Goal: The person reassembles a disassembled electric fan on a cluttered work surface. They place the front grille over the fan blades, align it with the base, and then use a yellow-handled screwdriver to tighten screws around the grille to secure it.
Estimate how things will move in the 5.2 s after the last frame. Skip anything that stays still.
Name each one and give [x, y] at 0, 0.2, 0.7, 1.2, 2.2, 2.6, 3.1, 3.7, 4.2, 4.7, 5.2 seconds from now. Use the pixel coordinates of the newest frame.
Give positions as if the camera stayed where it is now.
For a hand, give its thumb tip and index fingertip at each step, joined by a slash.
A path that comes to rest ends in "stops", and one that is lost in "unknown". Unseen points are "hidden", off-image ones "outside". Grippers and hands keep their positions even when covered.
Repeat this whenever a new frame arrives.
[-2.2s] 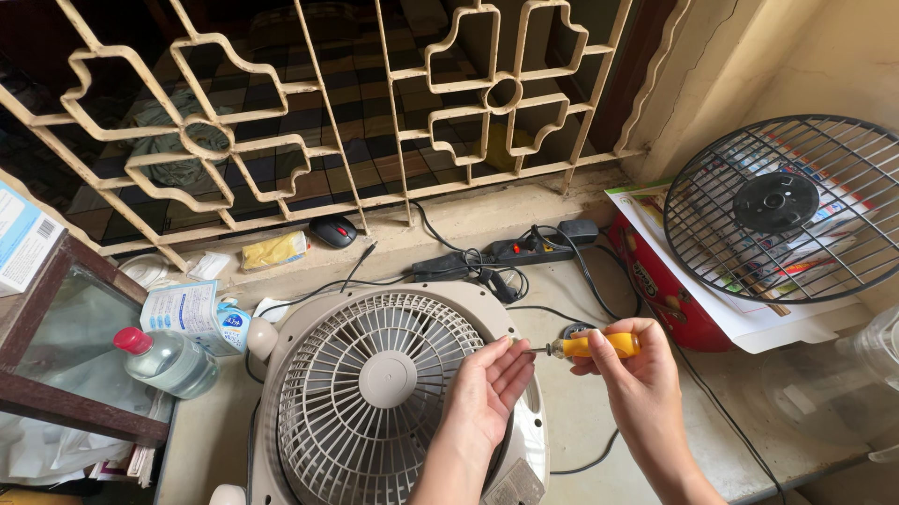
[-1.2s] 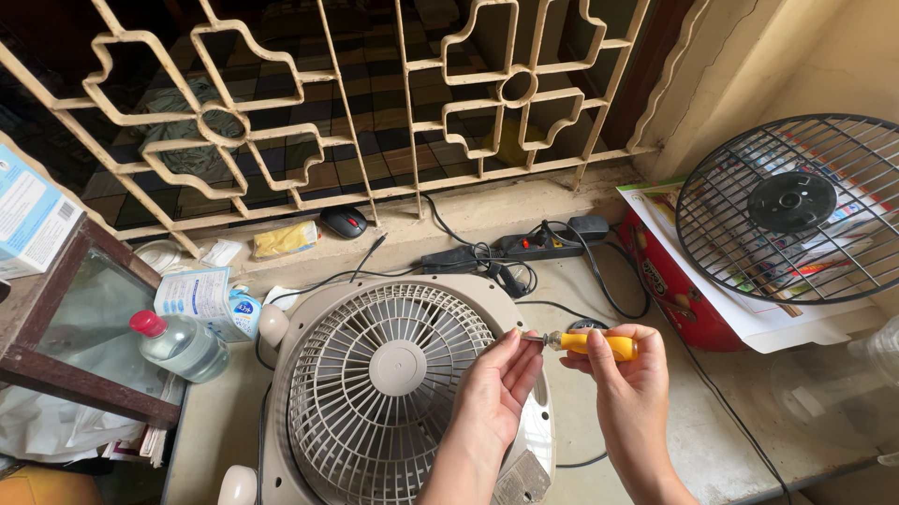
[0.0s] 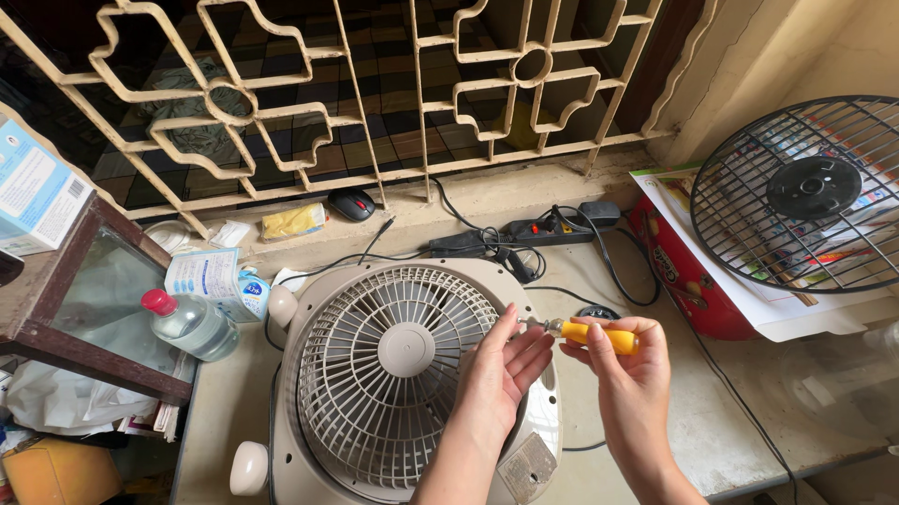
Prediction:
yellow-handled screwdriver: [586, 334] [594, 334] [616, 367] [597, 411] [547, 438] [534, 442] [525, 440] [521, 441] [515, 442] stops
small metal screw: [524, 321] [525, 320] [542, 359] [532, 425] [502, 463] hidden hidden hidden hidden hidden hidden
left hand: [510, 310]/[520, 324] [471, 312]/[475, 330] [455, 327]/[453, 332] [441, 341]/[434, 332] [440, 368]/[417, 338] stops
right hand: [598, 327]/[608, 324] [608, 329]/[618, 325] [637, 356]/[644, 353] [610, 394]/[619, 386] [548, 430]/[558, 418] [534, 439]/[546, 422] [525, 441]/[539, 421] [517, 442]/[530, 423] [512, 444]/[524, 426] stops

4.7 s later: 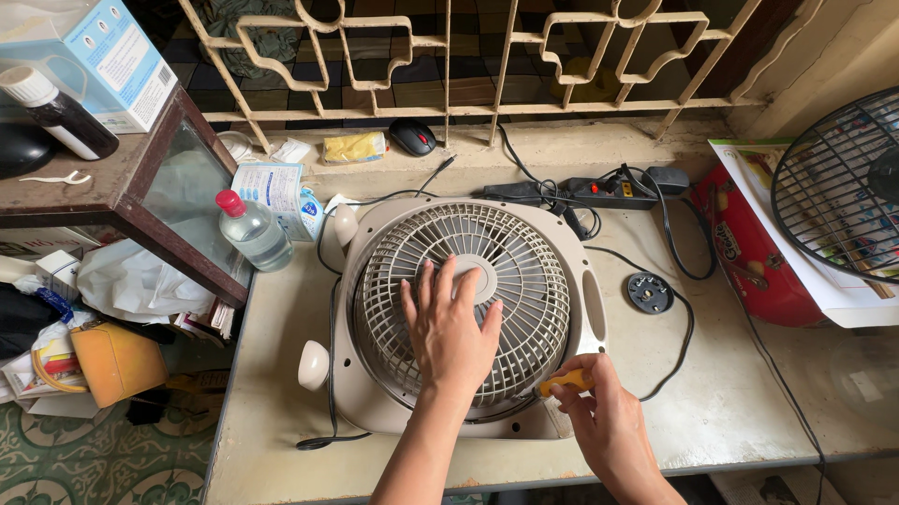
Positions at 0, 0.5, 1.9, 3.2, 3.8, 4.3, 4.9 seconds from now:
yellow-handled screwdriver: [560, 383] [559, 384] [544, 382] [539, 381] [537, 386] stops
right hand: [557, 385]/[569, 372] [555, 386]/[565, 372] [537, 395]/[551, 365] [523, 384]/[535, 368] [552, 384]/[555, 367] [536, 388]/[557, 370] [535, 389]/[553, 383]

